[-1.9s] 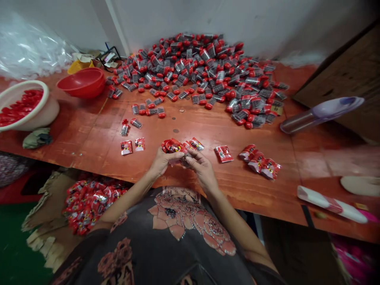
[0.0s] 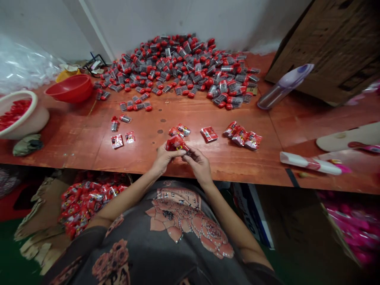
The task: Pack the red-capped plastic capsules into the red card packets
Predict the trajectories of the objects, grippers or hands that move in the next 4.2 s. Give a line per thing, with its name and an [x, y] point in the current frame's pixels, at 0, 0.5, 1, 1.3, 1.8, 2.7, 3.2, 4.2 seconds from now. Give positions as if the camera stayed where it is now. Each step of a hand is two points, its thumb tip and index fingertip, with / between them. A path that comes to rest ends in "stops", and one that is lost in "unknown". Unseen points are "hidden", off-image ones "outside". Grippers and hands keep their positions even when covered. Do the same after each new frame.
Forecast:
stack of red card packets: [174, 144] [170, 145] [169, 145] [179, 148] [184, 160] [160, 142] [165, 125] [164, 125]
red-capped plastic capsule: hidden hidden hidden hidden hidden [210, 112] [181, 125] [182, 129]
red-capped plastic capsule: hidden hidden hidden hidden hidden [217, 97] [214, 118] [214, 118]
left hand: [185, 150]/[178, 146] [178, 146]/[172, 148] [175, 144]/[173, 142] [183, 148]/[186, 145] [190, 150]/[188, 155] [167, 138]/[162, 141] [171, 119]/[168, 121] [170, 118]/[168, 121]
right hand: [185, 156]/[185, 145] [182, 151]/[181, 150] [190, 168]/[184, 168] [224, 188]/[218, 189] [220, 193]/[215, 191] [212, 110]/[209, 112] [181, 130]/[182, 123] [179, 133]/[182, 122]

